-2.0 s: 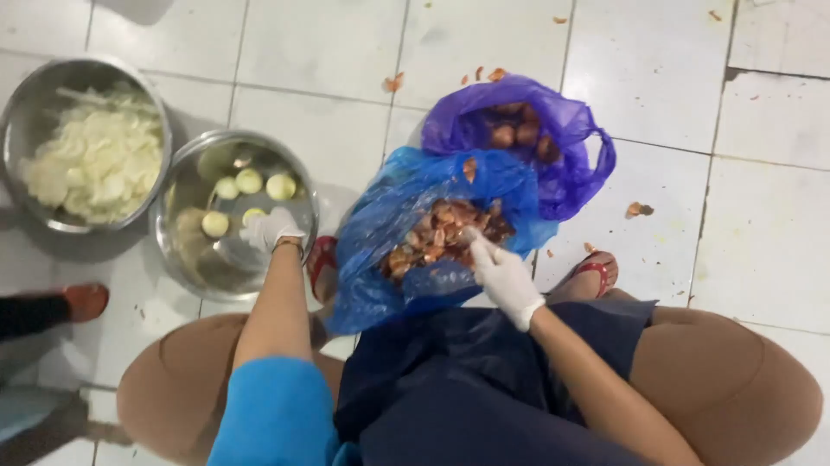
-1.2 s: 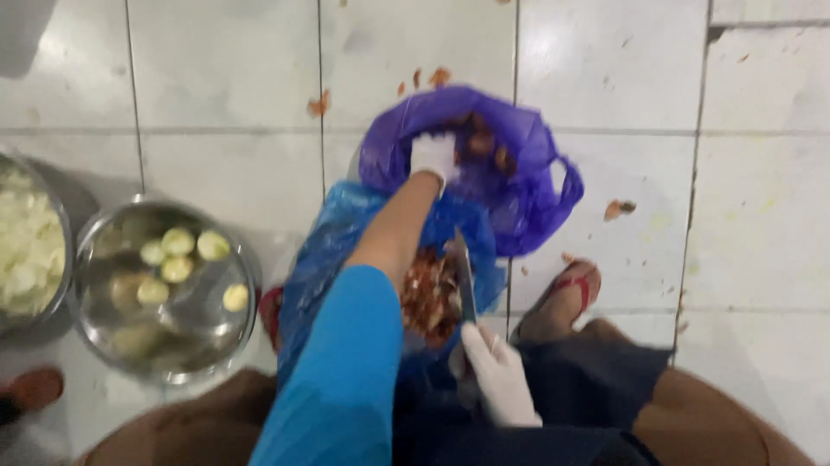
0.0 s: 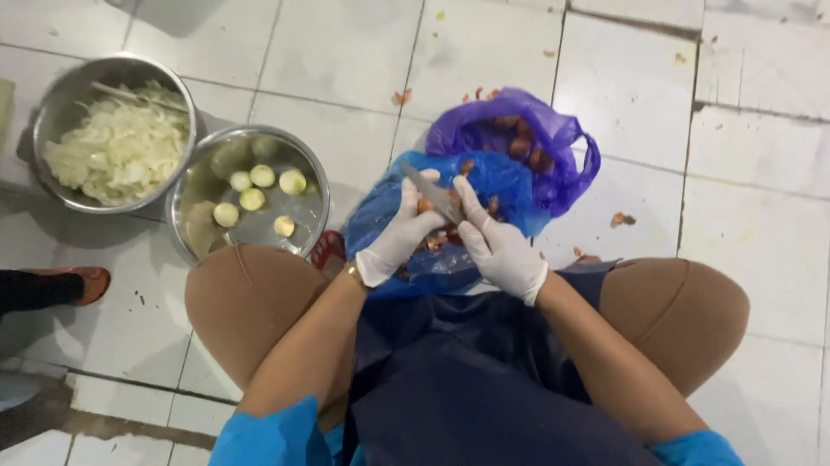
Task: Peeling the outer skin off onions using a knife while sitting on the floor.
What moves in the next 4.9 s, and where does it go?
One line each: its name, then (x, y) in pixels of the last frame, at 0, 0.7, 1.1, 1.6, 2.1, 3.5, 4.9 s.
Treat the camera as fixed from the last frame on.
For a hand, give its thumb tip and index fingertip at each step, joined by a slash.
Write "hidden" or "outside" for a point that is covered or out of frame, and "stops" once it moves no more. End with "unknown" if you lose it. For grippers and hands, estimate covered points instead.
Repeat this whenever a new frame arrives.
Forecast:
knife with pink handle: (444, 205) (445, 195) (448, 189) (451, 183) (464, 193) (445, 194) (455, 181)
left hand: (446, 215)/(436, 178) (439, 188)/(433, 186) (452, 201)/(437, 191) (447, 194)/(434, 184) (441, 190)/(443, 189) (427, 188)/(416, 185) (426, 203)/(420, 172)
right hand: (457, 228)/(448, 176) (465, 220)/(452, 177) (471, 217)/(457, 199) (462, 206)/(463, 193) (490, 185)/(479, 190) (462, 208)/(452, 190) (474, 194)/(462, 183)

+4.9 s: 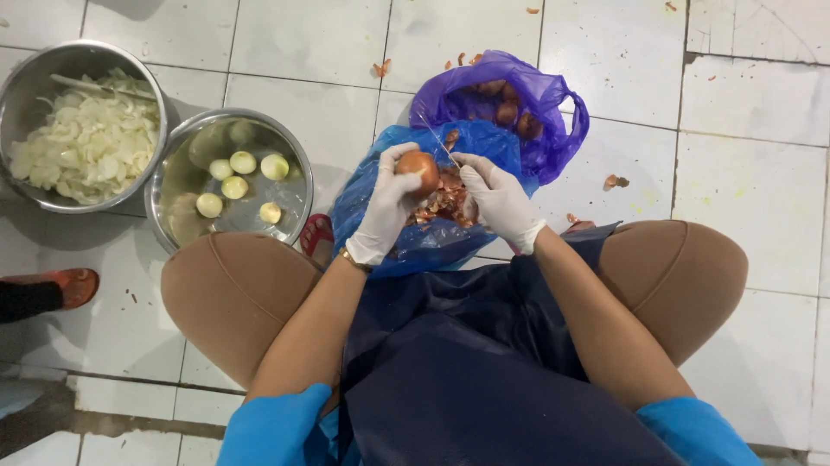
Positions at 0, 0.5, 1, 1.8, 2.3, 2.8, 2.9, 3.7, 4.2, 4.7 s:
knife with pink handle: (449, 155) (426, 184) (430, 174) (452, 164) (426, 179) (444, 145) (451, 162) (426, 191) (438, 188) (438, 177)
brown-skinned onion: (416, 172) (418, 179) (419, 178) (420, 175) (412, 172) (417, 173) (416, 174) (423, 182) (427, 190) (428, 189)
left hand: (419, 176)/(412, 145) (436, 190)/(430, 165) (433, 184)/(424, 160) (428, 173)/(416, 155) (437, 178)/(423, 153) (426, 173)/(417, 146) (425, 174)/(418, 148) (449, 210)/(440, 169) (446, 211)/(431, 175) (459, 213)/(438, 167)
right hand: (468, 168)/(456, 157) (434, 202)/(423, 166) (438, 189)/(431, 162) (474, 170)/(455, 152) (434, 196)/(424, 161) (466, 168)/(455, 138) (468, 166)/(446, 159) (450, 213)/(440, 180) (455, 197)/(439, 168) (462, 188)/(440, 170)

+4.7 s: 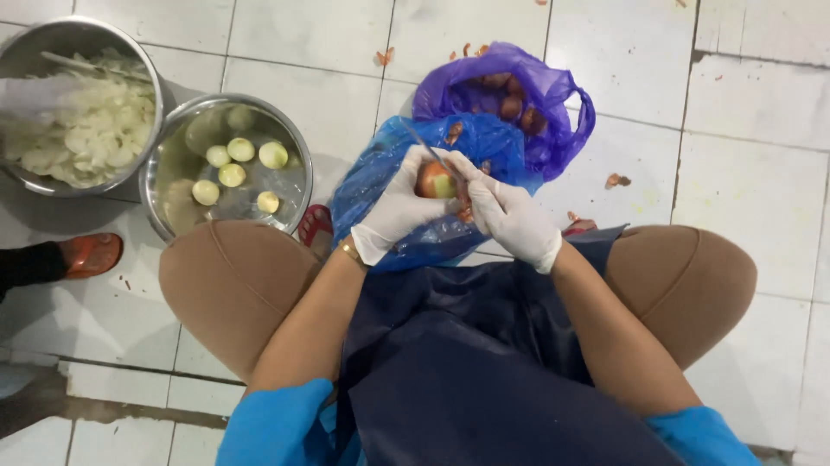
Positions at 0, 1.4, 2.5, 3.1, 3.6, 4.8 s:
knife with pink handle: (447, 170) (428, 178) (436, 181) (436, 168) (439, 172) (434, 187)
brown-skinned onion: (436, 181) (428, 171) (433, 167) (431, 164) (434, 162) (430, 175)
left hand: (467, 208)/(447, 159) (449, 202)/(443, 154) (443, 189)/(441, 150) (448, 187)/(443, 145) (448, 177)/(434, 137) (458, 197)/(450, 164)
right hand: (472, 182)/(450, 162) (445, 202)/(438, 170) (447, 198)/(442, 158) (456, 198)/(455, 161) (458, 188)/(454, 138) (454, 208)/(444, 169)

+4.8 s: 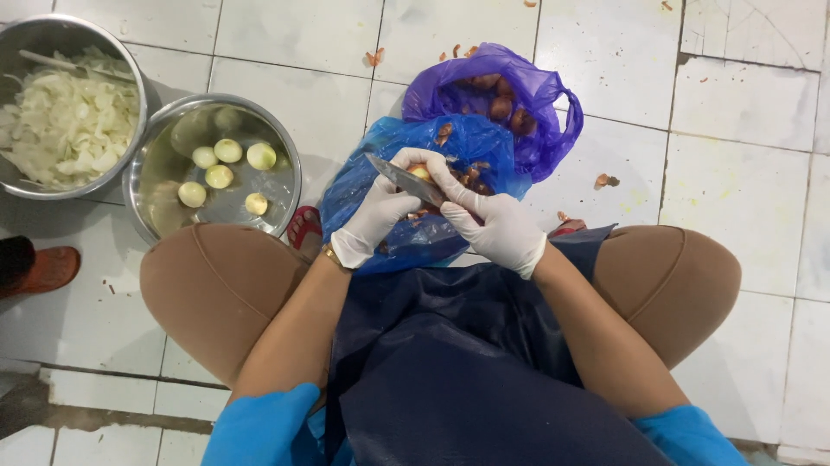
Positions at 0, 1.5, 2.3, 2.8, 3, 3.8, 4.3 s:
knife with pink handle: (421, 190) (423, 175) (425, 172) (451, 143) (427, 173) (419, 185) (454, 155)
left hand: (446, 200)/(438, 166) (405, 208)/(421, 169) (411, 199)/(422, 157) (430, 187)/(420, 146) (434, 193)/(420, 148) (438, 200)/(428, 158) (429, 203)/(429, 151)
right hand: (442, 211)/(431, 172) (444, 197)/(436, 168) (444, 196)/(435, 164) (468, 169)/(462, 135) (440, 189)/(432, 157) (440, 209)/(435, 171) (476, 168)/(463, 148)

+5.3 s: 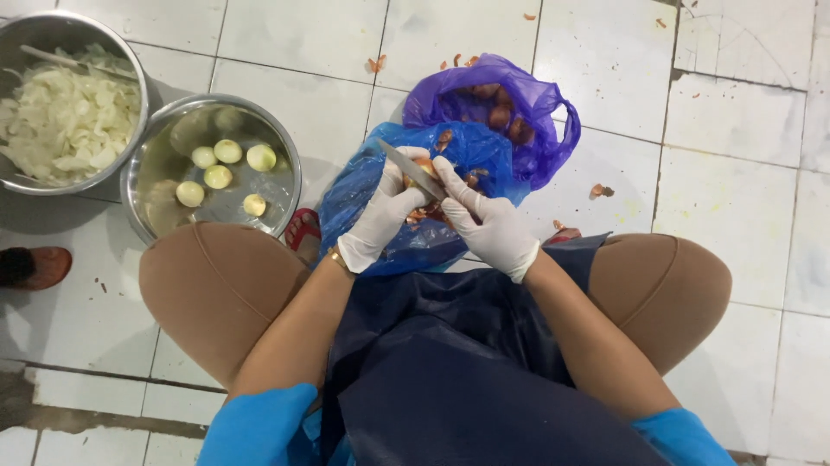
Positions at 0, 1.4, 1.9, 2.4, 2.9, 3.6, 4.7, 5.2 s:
knife with pink handle: (427, 183) (430, 174) (438, 160) (447, 172) (435, 167) (433, 173) (447, 172) (441, 139)
left hand: (432, 198)/(422, 157) (414, 203)/(413, 159) (416, 205)/(415, 157) (420, 191)/(420, 152) (408, 182)/(417, 155) (402, 180)/(416, 163) (410, 172)/(431, 156) (408, 176)/(422, 155)
right hand: (442, 202)/(436, 162) (446, 196)/(435, 164) (449, 186)/(445, 155) (458, 194)/(453, 156) (455, 193)/(455, 156) (451, 190)/(440, 166) (456, 191)/(450, 160) (467, 175)/(464, 152)

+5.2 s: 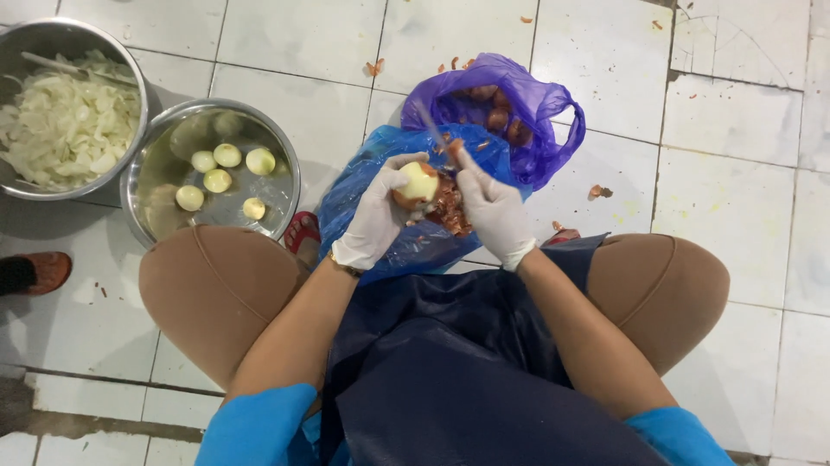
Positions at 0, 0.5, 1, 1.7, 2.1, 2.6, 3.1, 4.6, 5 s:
knife with pink handle: (440, 140) (423, 181) (459, 158) (449, 167) (419, 172) (434, 176) (420, 182) (419, 170) (455, 142)
right hand: (466, 176)/(463, 153) (434, 196)/(429, 158) (476, 175)/(465, 160) (457, 176)/(450, 151) (442, 197)/(438, 164) (444, 200)/(439, 166) (431, 200)/(428, 162) (436, 196)/(431, 162) (475, 174)/(462, 159)

